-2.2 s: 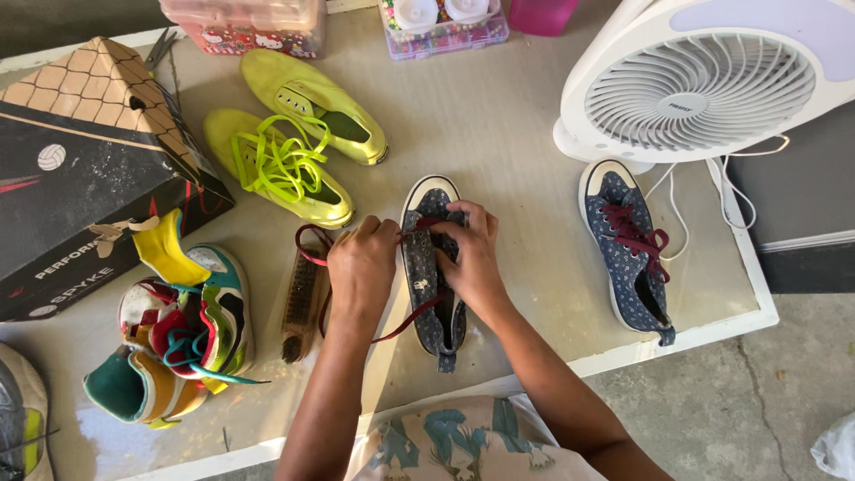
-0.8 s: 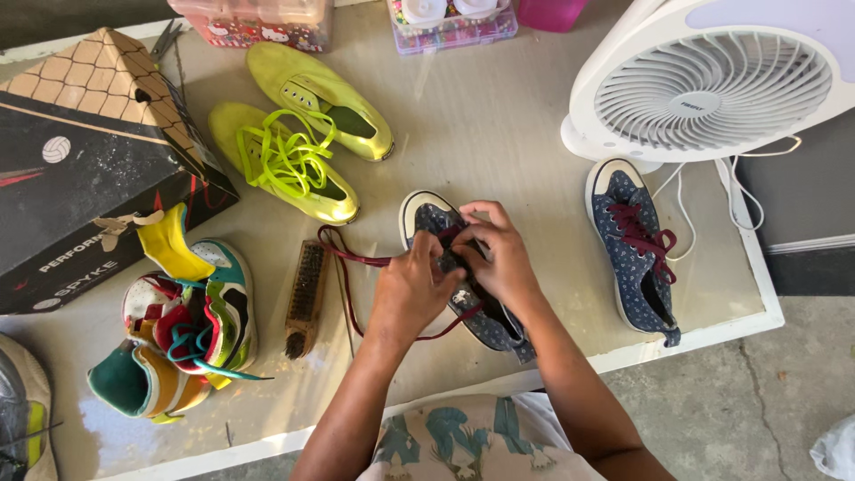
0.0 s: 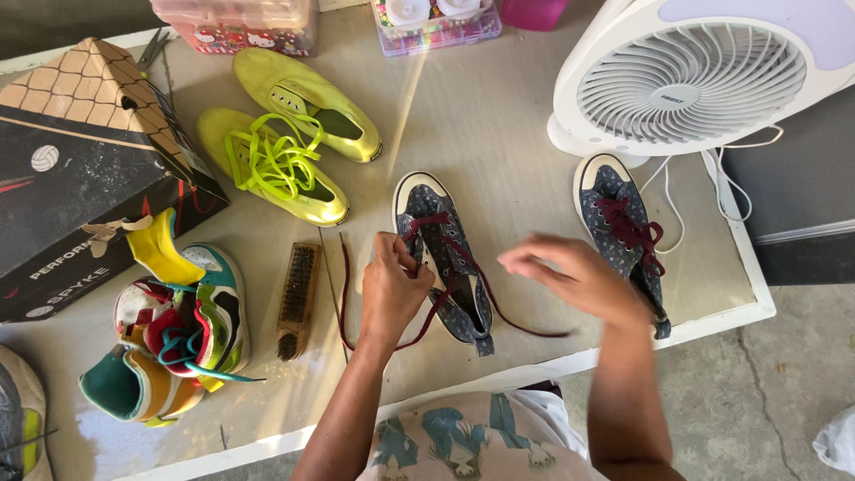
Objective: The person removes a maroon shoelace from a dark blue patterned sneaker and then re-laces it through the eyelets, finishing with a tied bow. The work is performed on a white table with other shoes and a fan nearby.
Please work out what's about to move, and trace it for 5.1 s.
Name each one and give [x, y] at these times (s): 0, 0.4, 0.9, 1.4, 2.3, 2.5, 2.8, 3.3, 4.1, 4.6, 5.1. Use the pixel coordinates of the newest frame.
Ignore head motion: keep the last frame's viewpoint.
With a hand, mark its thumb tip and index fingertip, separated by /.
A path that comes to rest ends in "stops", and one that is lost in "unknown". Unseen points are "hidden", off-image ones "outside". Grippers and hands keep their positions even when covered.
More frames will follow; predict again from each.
left hand: [423, 267]/[401, 251] [424, 267]/[401, 256] [423, 268]/[401, 259] [421, 239]/[417, 238] [412, 232]/[407, 231] [427, 239]/[411, 238] [427, 268]/[415, 243] [425, 262]/[416, 238] [435, 272]/[435, 259] [457, 299]/[447, 284] [410, 243]/[405, 238]
right hand: [519, 274]/[506, 263] [448, 255]/[445, 252] [476, 332]/[482, 328] [449, 235]/[445, 229] [439, 250]/[440, 242] [441, 253]/[443, 245] [449, 258]/[456, 251] [499, 258]/[487, 246] [445, 241]/[451, 234] [450, 235]/[455, 230] [459, 232]/[456, 229]

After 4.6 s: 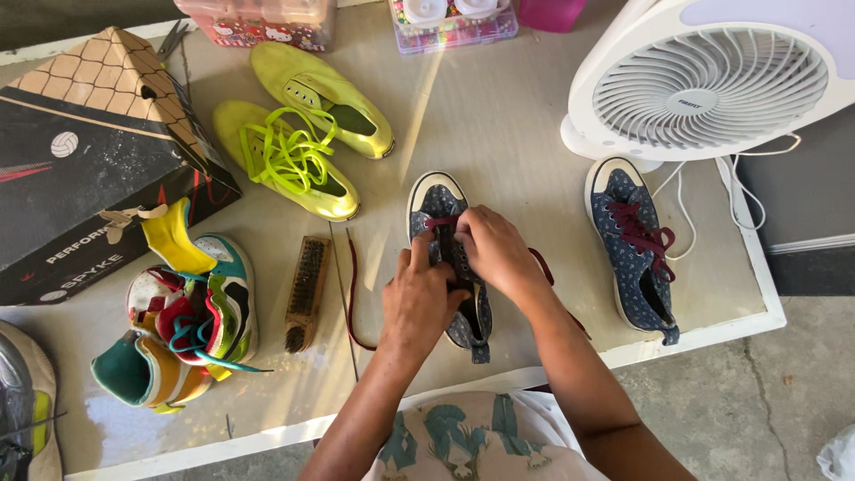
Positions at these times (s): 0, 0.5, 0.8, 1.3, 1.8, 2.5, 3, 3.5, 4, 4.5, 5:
left hand: [464, 297]/[454, 282] [419, 239]/[414, 235] [396, 250]/[393, 253] [396, 253]/[393, 258] [432, 295]/[428, 287] [419, 268]/[411, 265] [417, 277]/[411, 274] [392, 263]/[387, 258] [400, 266]/[395, 256] [466, 280]/[439, 252] [434, 262]/[426, 252]
right hand: [458, 233]/[464, 227] [468, 230]/[464, 227] [474, 236]/[472, 233] [476, 239]/[476, 236] [493, 245]/[476, 228] [469, 251]/[460, 243] [467, 265]/[462, 260] [494, 241]/[491, 242] [483, 245]/[484, 228] [461, 249]/[461, 238] [464, 274]/[460, 253]

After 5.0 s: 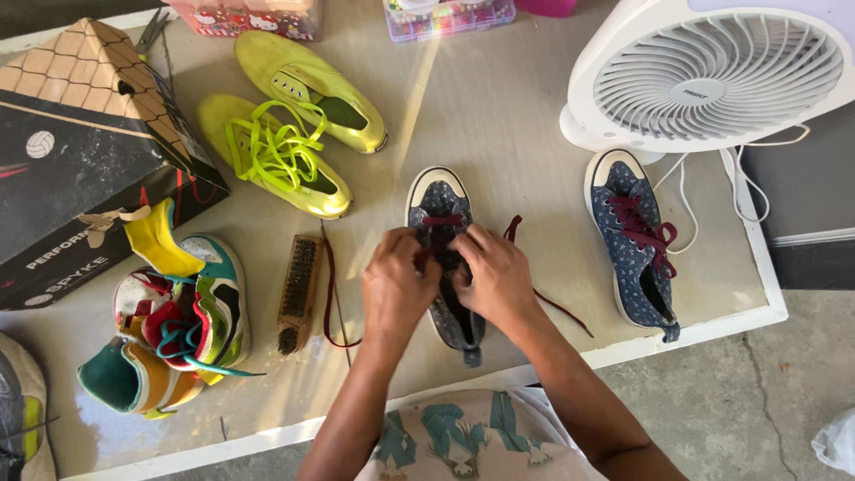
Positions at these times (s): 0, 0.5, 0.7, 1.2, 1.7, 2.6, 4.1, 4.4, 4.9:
maroon shoelace: [444, 235] [439, 231] [440, 230] [447, 228] [444, 231] [391, 230] [436, 220] [442, 224] [447, 232]
left hand: [430, 256]/[422, 246] [422, 254]/[412, 239] [437, 252]/[421, 252] [394, 243]/[392, 246] [394, 261]/[389, 259] [338, 321]/[337, 315] [438, 240]/[413, 213] [449, 267]/[407, 209] [436, 253]/[409, 204]
right hand: [461, 269]/[456, 247] [451, 246]/[450, 241] [459, 223]/[460, 224] [487, 243]/[473, 239] [454, 263]/[454, 249] [424, 180]/[411, 179] [452, 246]/[455, 239] [462, 259]/[469, 256] [467, 292]/[468, 290]

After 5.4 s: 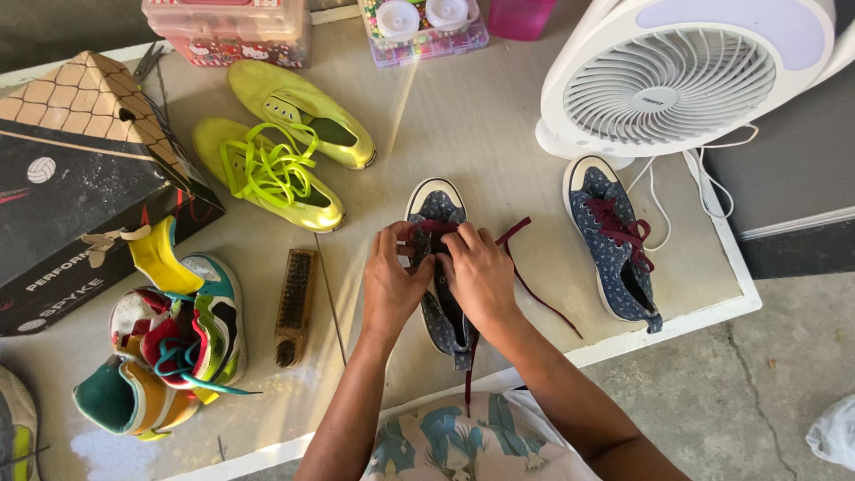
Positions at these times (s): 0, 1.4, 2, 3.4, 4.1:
maroon shoelace: [440, 235] [443, 237] [446, 238] [491, 228] [458, 247]
left hand: [429, 257]/[410, 225] [428, 262]/[437, 245] [430, 265]/[437, 250] [472, 277]/[485, 267] [448, 273]/[443, 258]
right hand: [441, 256]/[447, 244] [475, 245]/[476, 241] [500, 245]/[499, 237] [561, 206]/[552, 186] [470, 269]/[473, 256]

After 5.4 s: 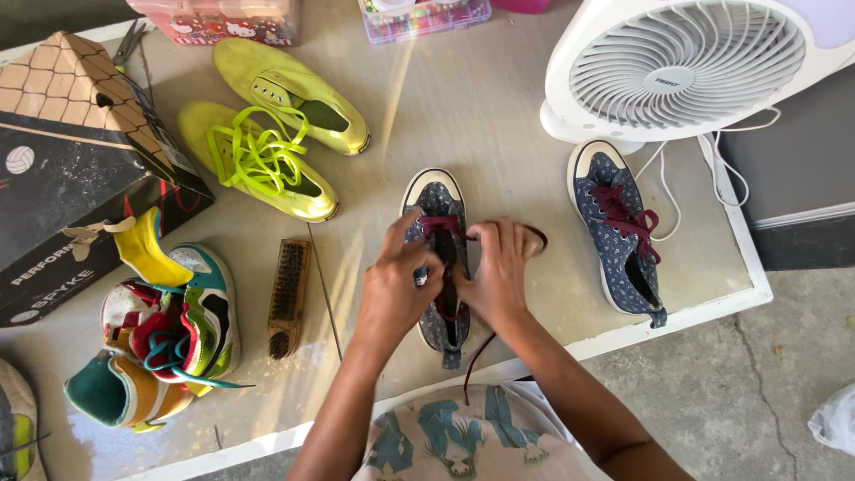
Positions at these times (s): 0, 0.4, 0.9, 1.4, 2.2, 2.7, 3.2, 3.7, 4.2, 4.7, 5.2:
maroon shoelace: [445, 234] [438, 253] [449, 234] [440, 248] [443, 241] [439, 238] [442, 238] [435, 233] [437, 246] [443, 254] [442, 260]
left hand: [434, 275]/[434, 270] [315, 307]/[307, 286] [440, 258]/[438, 259] [376, 329]/[374, 327] [432, 279]/[438, 261] [435, 274]/[434, 267] [443, 246]/[426, 227] [424, 258]/[419, 225] [446, 275]/[437, 274] [444, 287]/[443, 291] [439, 293]/[433, 282]
right hand: [459, 263]/[471, 231] [466, 259]/[478, 245] [463, 263]/[477, 272] [460, 256]/[478, 266] [461, 229]/[461, 231] [463, 253]/[468, 229] [466, 254]/[466, 229] [443, 258]/[438, 248] [466, 263]/[461, 250] [464, 283]/[461, 268] [463, 340]/[465, 328]

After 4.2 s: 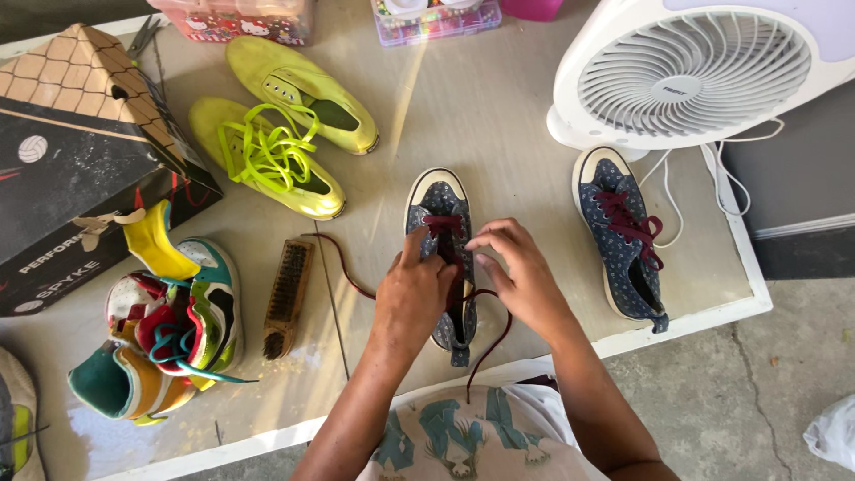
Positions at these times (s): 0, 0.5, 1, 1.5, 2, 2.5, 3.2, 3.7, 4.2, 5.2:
left hand: [453, 272]/[444, 271] [451, 283]/[449, 287] [446, 289]/[440, 278] [451, 265]/[446, 263] [369, 273]/[372, 271] [361, 280]/[353, 271] [352, 246]/[360, 242] [331, 244]/[335, 241] [416, 294]/[410, 246] [425, 248]/[420, 246]
right hand: [474, 260]/[469, 247] [470, 280]/[469, 265] [468, 336]/[470, 325] [502, 326]/[498, 323] [569, 267]/[565, 261] [459, 251]/[467, 242] [397, 307]/[394, 270] [407, 297]/[398, 267] [426, 294]/[418, 288] [454, 259]/[452, 248]

